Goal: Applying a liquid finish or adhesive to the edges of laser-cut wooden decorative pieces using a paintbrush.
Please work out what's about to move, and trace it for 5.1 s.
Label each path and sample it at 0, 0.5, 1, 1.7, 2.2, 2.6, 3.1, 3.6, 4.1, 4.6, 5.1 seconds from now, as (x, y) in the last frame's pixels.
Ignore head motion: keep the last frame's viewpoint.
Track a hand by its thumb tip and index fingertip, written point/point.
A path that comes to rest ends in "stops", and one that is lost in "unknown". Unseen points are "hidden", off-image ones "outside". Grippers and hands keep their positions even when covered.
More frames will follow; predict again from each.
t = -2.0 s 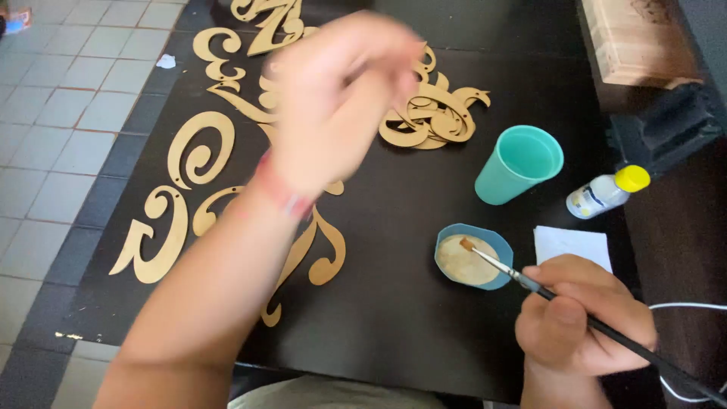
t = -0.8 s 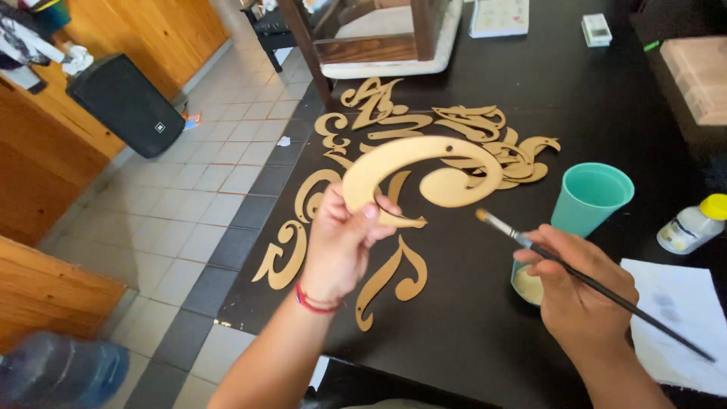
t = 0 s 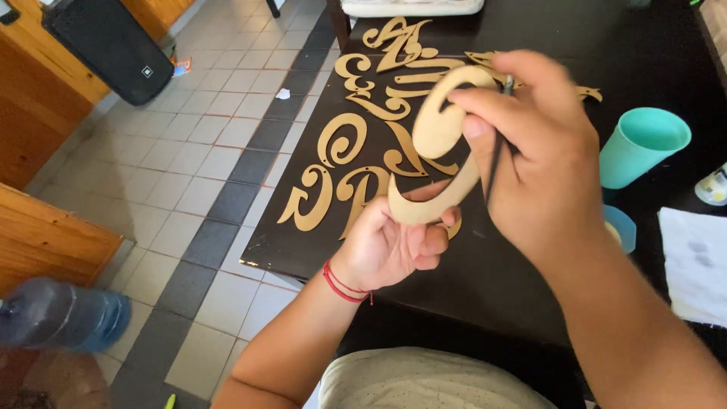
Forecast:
black-handled paintbrush: (496, 153) (582, 144) (714, 230) (679, 209) (686, 218) (685, 150) (621, 172) (599, 190) (580, 205) (574, 208) (588, 206)
wooden curly letter C: (449, 148) (535, 163) (575, 193) (492, 130) (489, 131) (482, 91) (486, 89) (484, 102) (486, 103) (480, 104) (478, 107)
left hand: (409, 205)/(452, 186) (461, 185)/(481, 178) (497, 194)/(514, 199) (455, 135)/(476, 126) (450, 131)/(469, 126) (432, 123)/(451, 120) (432, 123)/(449, 123) (440, 132)/(453, 134) (438, 130)/(451, 133) (433, 128)/(446, 131) (430, 128)/(443, 131)
right hand: (477, 112)/(458, 97) (570, 110)/(548, 103) (642, 216)/(629, 175) (629, 206)/(626, 202) (634, 208)/(636, 212) (708, 147)/(711, 148) (570, 152)/(592, 152) (548, 162)/(571, 161) (525, 175)/(552, 177) (526, 179)/(546, 178) (537, 177)/(554, 175)

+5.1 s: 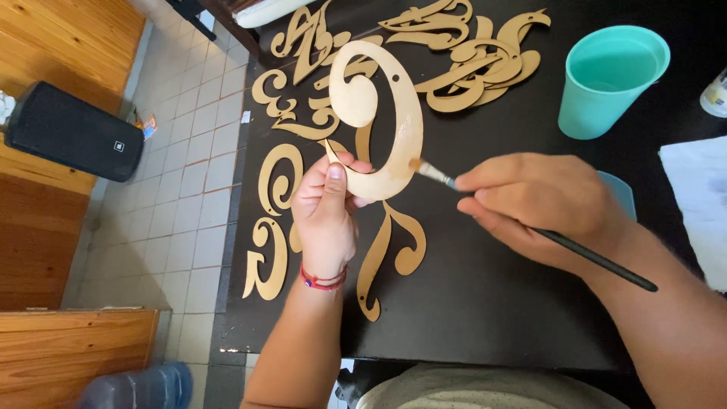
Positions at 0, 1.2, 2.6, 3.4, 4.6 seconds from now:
black-handled paintbrush: (534, 229) outside outside (548, 201) (502, 166)
wooden curly letter C: (381, 120) (372, 116) (385, 133) (355, 110) (428, 196)
left hand: (335, 167)/(353, 162) (333, 162)/(348, 157) (354, 181)/(368, 163) (352, 177)/(357, 167) (343, 177)/(404, 172)
right hand: (463, 203)/(480, 198) (638, 157)/(665, 150) outside (491, 193)/(494, 182) (519, 150)/(493, 160)

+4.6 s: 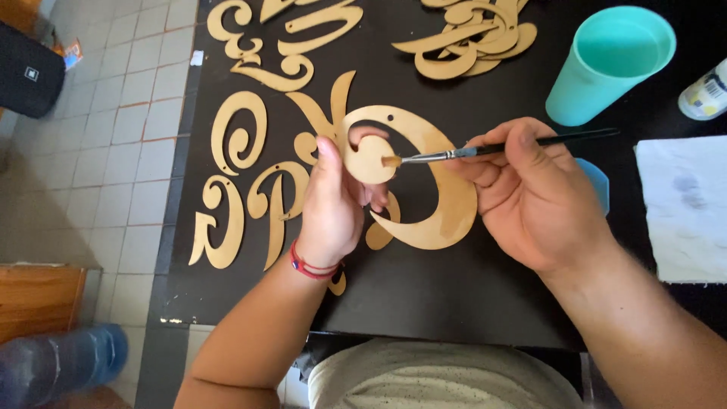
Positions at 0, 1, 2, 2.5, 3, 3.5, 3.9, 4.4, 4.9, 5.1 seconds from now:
black-handled paintbrush: (500, 148) (514, 263) (495, 276) (524, 245) (542, 243) (503, 238) (511, 238) (562, 211) (585, 220) (576, 225)
wooden curly letter C: (415, 173) (314, 151) (328, 153) (340, 113) (362, 89) (356, 84) (354, 87) (355, 92) (364, 105) (363, 101)
left hand: (320, 141)/(389, 143) (213, 140)/(269, 133) (226, 146)/(285, 138) (241, 149)/(283, 116) (286, 151)/(306, 121) (285, 155)/(306, 129) (282, 156)/(303, 133) (283, 157)/(303, 135) (286, 151)/(311, 133) (285, 150)/(309, 133)
right hand: (522, 132)/(490, 140) (456, 249)/(461, 233) (427, 256)/(429, 243) (464, 217)/(472, 206) (481, 212)/(490, 199) (445, 217)/(453, 203) (452, 212)/(462, 196) (498, 181)/(503, 173) (503, 184)/(514, 184) (497, 184)/(504, 182)

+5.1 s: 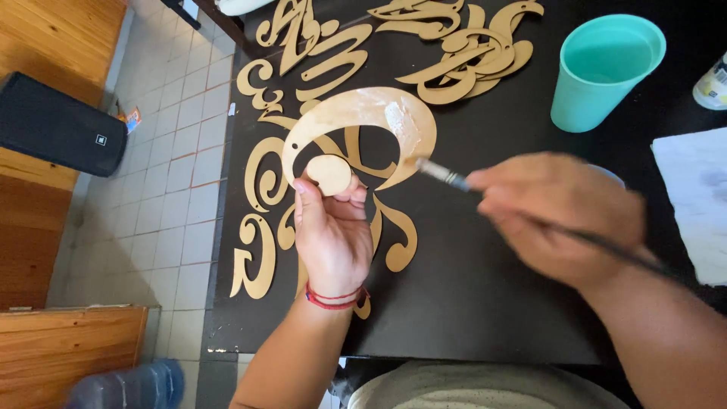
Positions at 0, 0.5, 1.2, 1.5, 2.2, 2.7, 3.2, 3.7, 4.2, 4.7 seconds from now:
black-handled paintbrush: (562, 229) (595, 191) (617, 178) (644, 205) (602, 350) (596, 374) (583, 404) (575, 390) (494, 358) (491, 358)
wooden curly letter C: (363, 134) (373, 147) (408, 182) (449, 255) (461, 279) (456, 276) (456, 282) (455, 286) (456, 289) (453, 292)
left hand: (298, 185)/(319, 168) (300, 175)/(324, 161) (337, 170)/(367, 173) (422, 208)/(431, 199) (419, 249)/(416, 250) (397, 259)/(400, 263) (393, 254)/(407, 270) (402, 255)/(418, 272) (413, 253)/(422, 272) (405, 252)/(417, 272)
right hand: (484, 198)/(488, 195) (533, 176)/(538, 169) (571, 164)/(573, 156) (674, 211)/(636, 183) (558, 339)/(566, 328) (554, 355)/(558, 344) (534, 365)/(542, 364) (532, 360)/(545, 373) (459, 342)/(467, 338) (459, 351)/(464, 338)

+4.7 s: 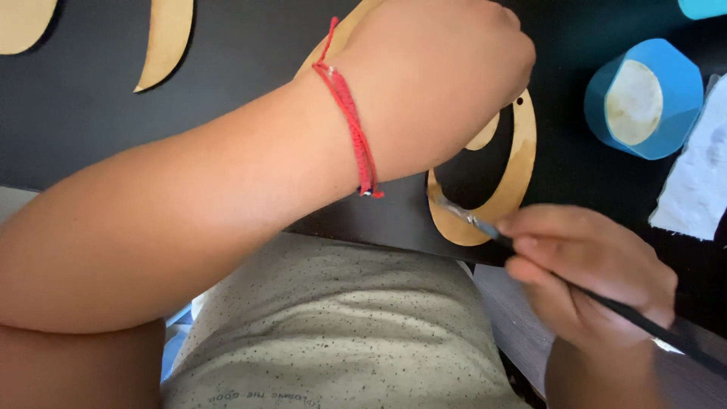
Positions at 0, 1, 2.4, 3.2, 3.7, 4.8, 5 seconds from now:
black-handled paintbrush: (574, 284) (601, 309) (623, 260) (668, 222) (681, 196) (691, 204) (692, 248)
wooden curly letter C: (488, 167) (484, 160) (482, 165) (483, 154) stops
left hand: (419, 72)/(442, 118) (397, 59)/(433, 109) (398, 67)/(422, 114) (421, 83)/(433, 121) (422, 81)/(431, 120) stops
right hand: (499, 257)/(515, 242) (538, 305)/(541, 277) (576, 260)/(597, 241) (587, 216)/(595, 202) (607, 169)/(604, 165) (615, 178)/(613, 170) (603, 217)/(604, 217)

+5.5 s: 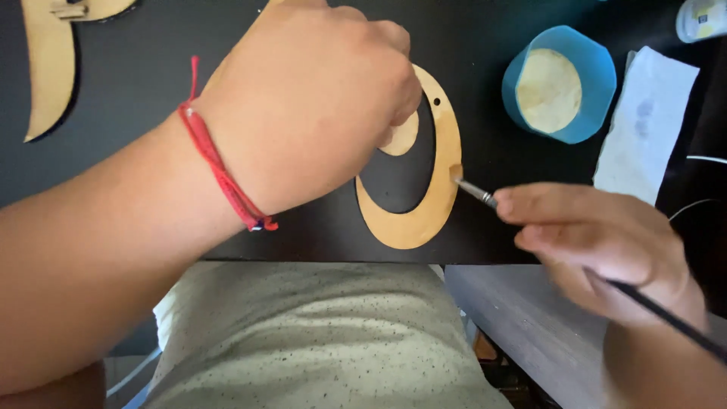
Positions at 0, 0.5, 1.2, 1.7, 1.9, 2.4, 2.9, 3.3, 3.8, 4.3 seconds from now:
black-handled paintbrush: (596, 273) (573, 312) (480, 351) (571, 374) (591, 373) outside outside outside outside outside
wooden curly letter C: (413, 161) (411, 161) (408, 165) (398, 222) (402, 221) (441, 116) (472, 141) (468, 141) (436, 137) (427, 141)
left hand: (340, 101)/(342, 141) (315, 100)/(333, 113) (310, 93)/(334, 122) (359, 175)/(369, 125) (364, 186)/(384, 133) (456, 11)/outside (456, 128)/(553, 1) (470, 94)/(513, 57) (464, 74)/(432, 97) (460, 63)/(433, 97)
right hand: (516, 232)/(517, 232) (517, 291)/(511, 268) (465, 350)/(460, 335) (558, 368)/(593, 372) (573, 355)/(608, 377) outside (697, 108)/(704, 116) (669, 89)/(670, 86) outside (652, 228)/(695, 209)

